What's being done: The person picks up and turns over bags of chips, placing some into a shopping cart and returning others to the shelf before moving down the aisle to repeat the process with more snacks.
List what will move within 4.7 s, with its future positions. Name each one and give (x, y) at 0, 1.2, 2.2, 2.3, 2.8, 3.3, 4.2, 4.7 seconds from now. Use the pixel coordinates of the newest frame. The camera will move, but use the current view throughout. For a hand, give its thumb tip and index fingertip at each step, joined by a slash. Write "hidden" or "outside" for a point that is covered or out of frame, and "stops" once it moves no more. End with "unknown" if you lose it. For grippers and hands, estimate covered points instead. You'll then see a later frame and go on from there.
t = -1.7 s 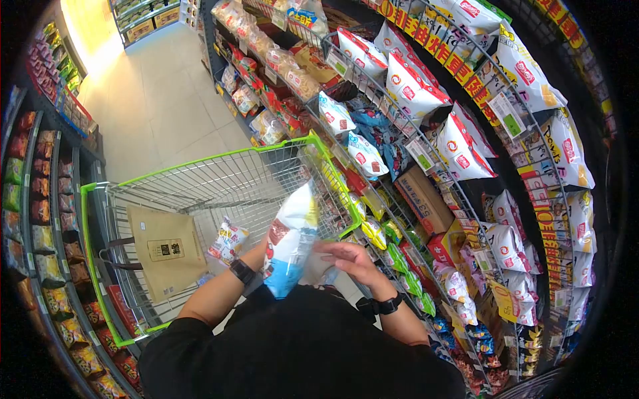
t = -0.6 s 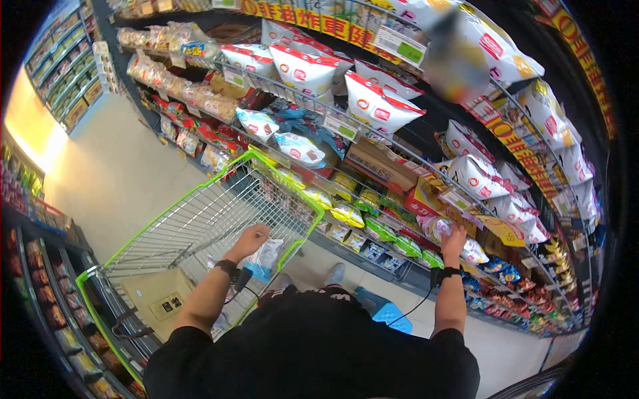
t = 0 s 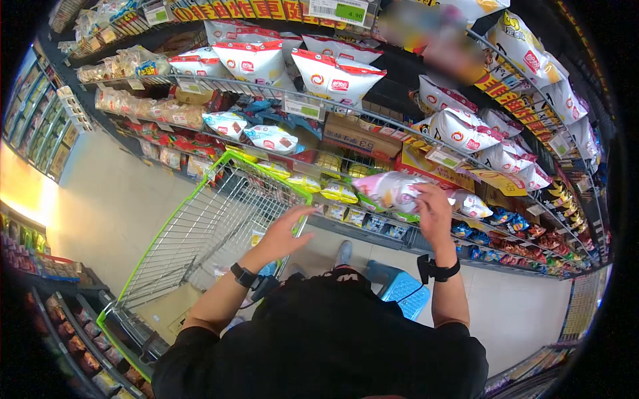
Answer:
pink and white chip bag: (393, 192) (278, 244) (300, 237) (299, 238) (299, 237) (277, 229) (246, 255) (258, 232)
left hand: (313, 237)/(314, 210) (269, 252)/(263, 227) (274, 239)/(269, 216) (273, 240)/(270, 216) (271, 242)/(267, 217) (268, 237)/(259, 220) (259, 261)/(265, 245) (248, 237)/(263, 227)
right hand: (418, 201)/(419, 199) (295, 241)/(292, 217) (316, 205)/(300, 214) (315, 205)/(299, 212) (312, 205)/(296, 214) (303, 222)/(298, 210) (296, 251)/(289, 251) (296, 239)/(286, 226)

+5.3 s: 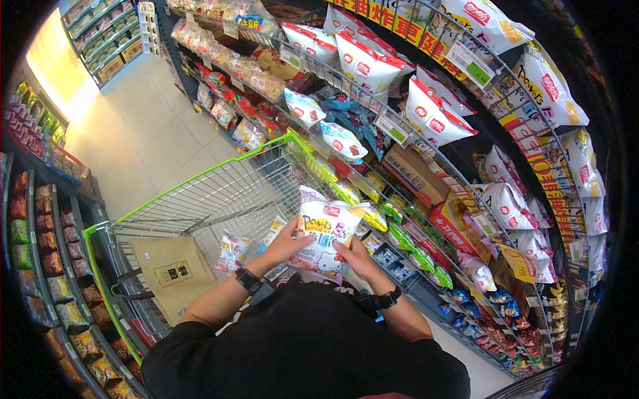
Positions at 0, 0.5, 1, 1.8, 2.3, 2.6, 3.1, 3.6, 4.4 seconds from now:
pink and white chip bag: (326, 234) (290, 214) (252, 204) hidden hidden (268, 226) stops
blue and white chip bag: (342, 141) (342, 141) (342, 141) (349, 139) (365, 170) (356, 186) (317, 219) (311, 226) (291, 218)
left hand: (314, 239)/(307, 216) (285, 223)/(274, 205) (251, 220)/(240, 203) (301, 202)/(294, 185) (352, 188)/(346, 149) (343, 200)/(341, 174) (307, 224)/(304, 210) (301, 231)/(289, 216) (286, 217)/(270, 210)
right hand: (335, 242)/(334, 236) (341, 230)/(357, 209) (365, 170)/(385, 146) (360, 147)/(362, 136) (385, 174)/(381, 159) (375, 178)/(370, 161) (328, 213)/(326, 200) (321, 212)/(316, 206) (308, 205)/(296, 196)

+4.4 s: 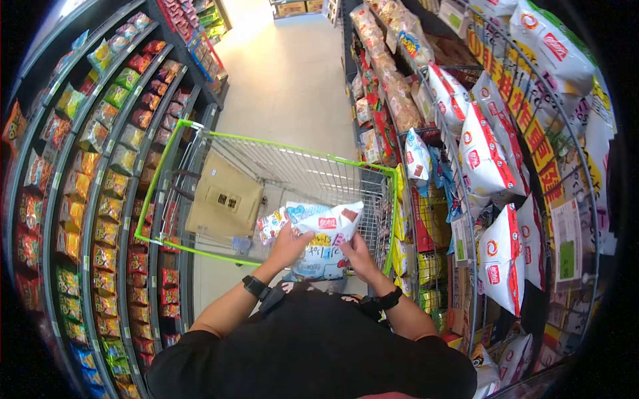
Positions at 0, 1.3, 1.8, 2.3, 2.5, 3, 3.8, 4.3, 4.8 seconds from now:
blue and white chip bag: (321, 239) (362, 258) (356, 250) (354, 250) (359, 243) (328, 235) (353, 237) (338, 241) (338, 245)
left hand: (314, 235)/(310, 221) (341, 260)/(351, 240) (350, 263)/(349, 238) (338, 253)/(334, 232) (332, 258)/(335, 242) (327, 245)/(321, 223) (336, 257)/(335, 238) (328, 246)/(333, 230) (331, 245)/(321, 229)
right hand: (341, 242)/(341, 227) (383, 241)/(360, 239) (379, 252)/(374, 248) (361, 259)/(364, 247) (362, 253)/(365, 242) (342, 267)/(344, 243) (350, 253)/(361, 234) (353, 258)/(359, 241) (351, 257)/(356, 246)

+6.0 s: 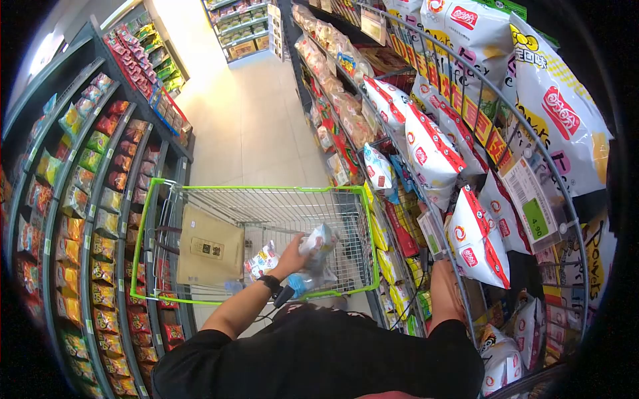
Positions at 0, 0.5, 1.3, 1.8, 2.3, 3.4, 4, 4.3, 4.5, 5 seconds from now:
blue and white chip bag: (316, 246) (313, 233) stops
blue and white chip bag: hidden hidden hidden (385, 229) (347, 271) (328, 289) (326, 280) (326, 278) (324, 275) (338, 276)
left hand: (309, 255)/(302, 235) (311, 260)/(310, 241) (302, 265)/(304, 248) (319, 264)/(317, 241) (324, 290)/(323, 247) (316, 283)/(319, 268) (317, 282)/(317, 265) (315, 275)/(317, 264) (312, 269)/(314, 259) (318, 276)/(318, 255)
right hand: (427, 213)/(440, 200) (423, 200)/(433, 191) (431, 203)/(437, 200) (397, 240)/(399, 239) (376, 260)/(377, 256) (349, 267)/(347, 263) (341, 277)/(339, 263) (343, 275)/(340, 262) (342, 274)/(338, 264) (360, 257)/(341, 258)

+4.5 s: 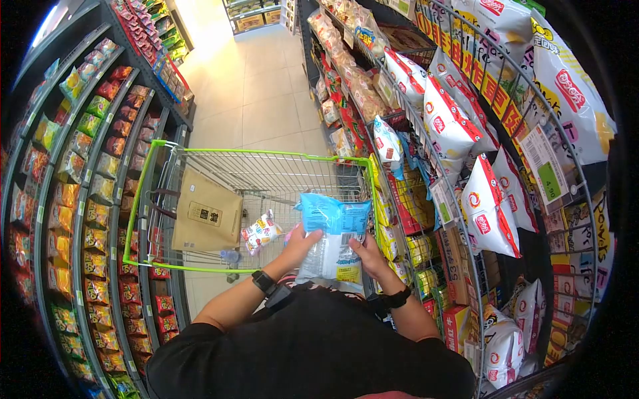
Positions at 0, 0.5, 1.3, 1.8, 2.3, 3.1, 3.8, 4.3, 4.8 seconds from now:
blue and white chip bag: (332, 240) (346, 243) (357, 243) (353, 238) (334, 231) (350, 230) (329, 234) (344, 222) (321, 209)
left hand: (320, 232)/(321, 223) (327, 240)/(327, 218) (332, 239)/(338, 221) (333, 233)/(337, 217) (326, 225)/(321, 213) (327, 245)/(325, 225) (312, 242)/(312, 227) (326, 249)/(323, 224) (311, 230)/(304, 206)
right hand: (351, 239)/(346, 229) (368, 225)/(348, 225) (370, 227)/(352, 226) (368, 226)/(352, 227) (353, 231)/(345, 226) (352, 237)/(356, 224) (339, 249)/(340, 229) (345, 240)/(353, 221) (343, 252)/(348, 228)

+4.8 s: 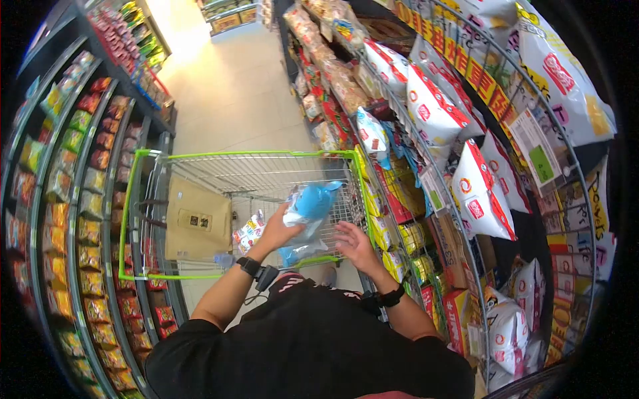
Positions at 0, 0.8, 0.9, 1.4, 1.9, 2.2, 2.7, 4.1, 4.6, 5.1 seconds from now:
blue and white chip bag: (310, 205) (256, 234) stops
pink and white chip bag: hidden (440, 370) (440, 370) (454, 369) (460, 371) (459, 366) (379, 292) (325, 266) (324, 275) (321, 274)
left hand: (302, 228)/(293, 204) (295, 243)/(301, 234) (301, 249)/(309, 240) (327, 269)/(335, 257) (355, 258)/(363, 238) (354, 256)/(366, 240) (342, 258)/(355, 246) (312, 255)/(328, 237) stops
right hand: (337, 247)/(340, 223) (437, 319)/(454, 314) (443, 332)/(464, 330) (449, 364)/(467, 369) (460, 379)/(469, 376) (459, 384)/(466, 384) (403, 313)/(411, 308) (365, 268)/(354, 260) (365, 267)/(353, 257) (362, 267)/(348, 258)

